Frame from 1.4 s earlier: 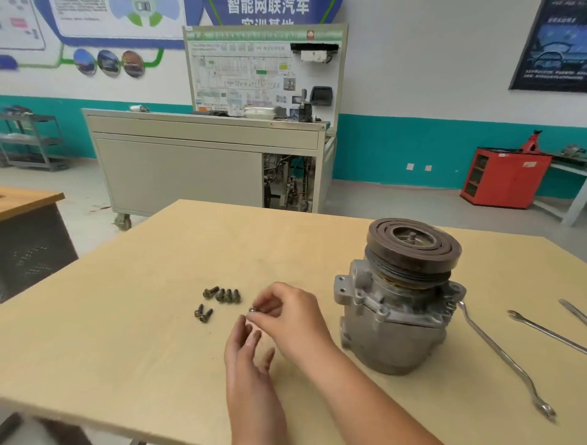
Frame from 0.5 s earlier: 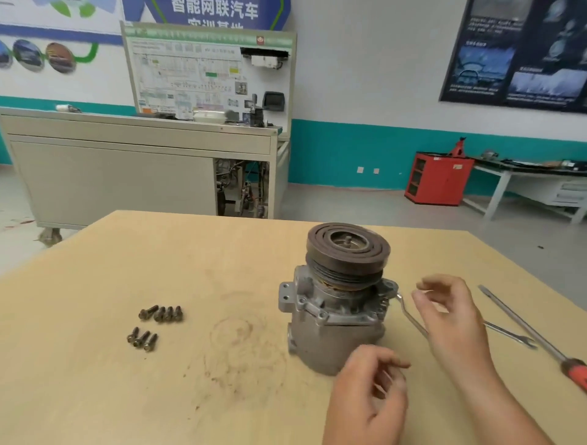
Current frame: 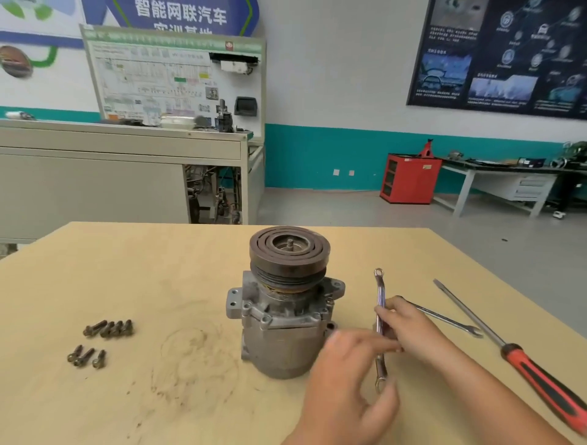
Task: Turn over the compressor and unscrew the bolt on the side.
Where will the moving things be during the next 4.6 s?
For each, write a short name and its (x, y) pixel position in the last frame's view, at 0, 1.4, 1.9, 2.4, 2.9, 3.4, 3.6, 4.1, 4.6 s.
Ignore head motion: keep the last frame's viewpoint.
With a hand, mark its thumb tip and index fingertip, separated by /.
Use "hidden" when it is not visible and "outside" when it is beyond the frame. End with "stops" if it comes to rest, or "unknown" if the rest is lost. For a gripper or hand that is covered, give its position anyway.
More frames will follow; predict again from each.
offset ring wrench: (381, 326) (395, 355) (396, 351) (340, 297) (332, 289) (338, 288) (339, 291) (370, 264) (364, 368)
left hand: (389, 368)/(397, 334) (278, 311)/(247, 273) (276, 315)/(246, 275) (279, 304)/(245, 275) (275, 304)/(262, 264) (271, 305)/(274, 271) (266, 303)/(277, 273) (262, 301)/(265, 262) (281, 330)/(244, 262)
right hand: (373, 309)/(375, 316) (354, 329)/(351, 334) (358, 331)/(358, 332) (362, 309)/(360, 302) (349, 279)/(342, 278) (341, 282)/(371, 303) (340, 287)/(377, 308) (345, 275)/(363, 279) (333, 309)/(330, 330)

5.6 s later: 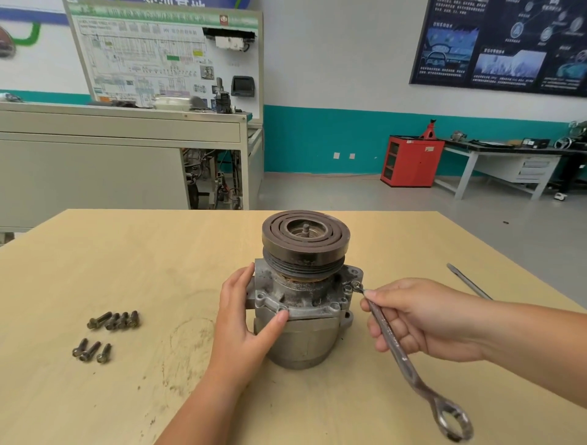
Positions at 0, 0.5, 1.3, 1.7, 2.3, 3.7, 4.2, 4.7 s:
offset ring wrench: (399, 353) (442, 338) (415, 360) (417, 273) (451, 316) (434, 291) (424, 349) (435, 312)
right hand: (359, 292)/(360, 312) (362, 291)/(377, 313) (356, 297)/(364, 322) (383, 273)/(392, 287) (366, 287)/(395, 307) (379, 276)/(386, 293) (355, 293)/(367, 315) (393, 283)/(401, 291)

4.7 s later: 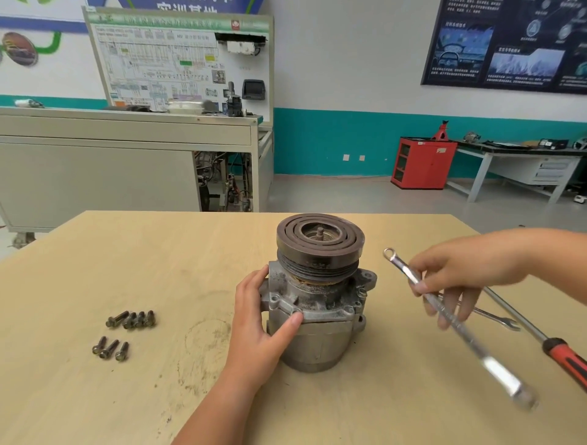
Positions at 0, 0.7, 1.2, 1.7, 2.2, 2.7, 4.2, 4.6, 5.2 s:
offset ring wrench: (451, 318) (443, 357) (389, 272) (440, 358) (439, 273) (458, 362) (433, 353) (459, 351) (419, 352)
right hand: (407, 288)/(415, 296) (372, 298)/(380, 322) (382, 272)/(383, 282) (372, 298)/(379, 319) (393, 271)/(405, 284) (368, 300)/(377, 324) (384, 295)/(392, 316) (378, 297)/(396, 321) (385, 286)/(388, 305)

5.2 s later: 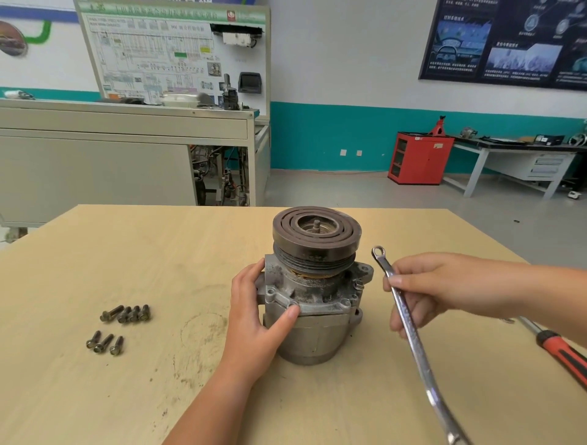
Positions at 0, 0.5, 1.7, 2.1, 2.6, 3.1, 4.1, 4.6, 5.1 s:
offset ring wrench: (415, 344) (429, 346) (432, 352) (461, 313) (434, 344) (453, 296) (455, 340) (382, 267) (446, 346)
right hand: (382, 279)/(385, 298) (364, 280)/(369, 304) (377, 290)/(383, 310) (377, 282)/(402, 303) (392, 279)/(400, 302) (378, 284)/(401, 298) (371, 282)/(387, 305) (380, 263)/(386, 273) (375, 286)/(386, 307)

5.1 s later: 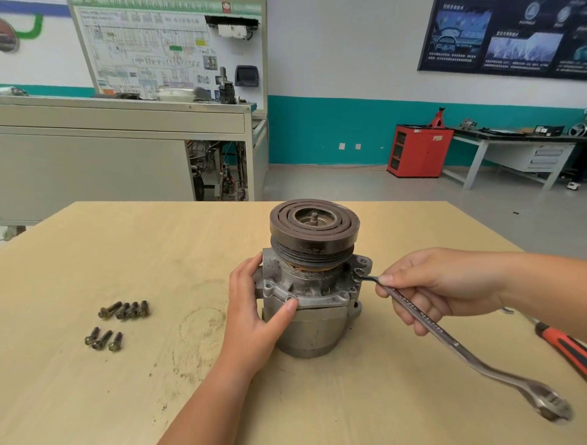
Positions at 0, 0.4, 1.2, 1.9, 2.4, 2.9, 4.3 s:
offset ring wrench: (445, 337) (439, 268) (445, 340) (454, 285) (461, 317) (453, 322) (451, 337)
right hand: (374, 278)/(384, 299) (377, 269)/(407, 279) (370, 282)/(386, 300) (389, 259)/(402, 274) (372, 278)/(393, 297) (387, 265)/(402, 285) (368, 278)/(382, 300)

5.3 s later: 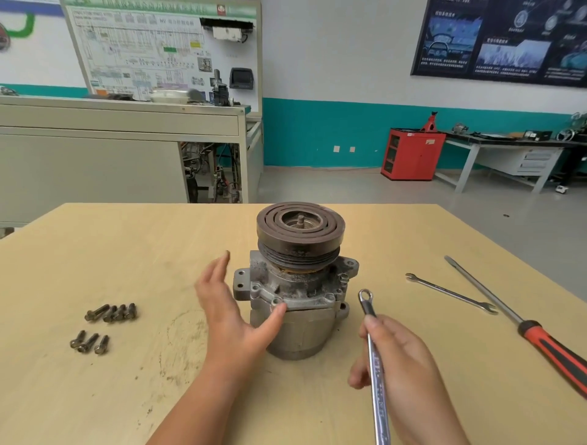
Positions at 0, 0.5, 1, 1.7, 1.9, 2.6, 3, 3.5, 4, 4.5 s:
offset ring wrench: (376, 372) hidden hidden (381, 245) (354, 244) (444, 347) (436, 334) (350, 233) (457, 280) (417, 339)

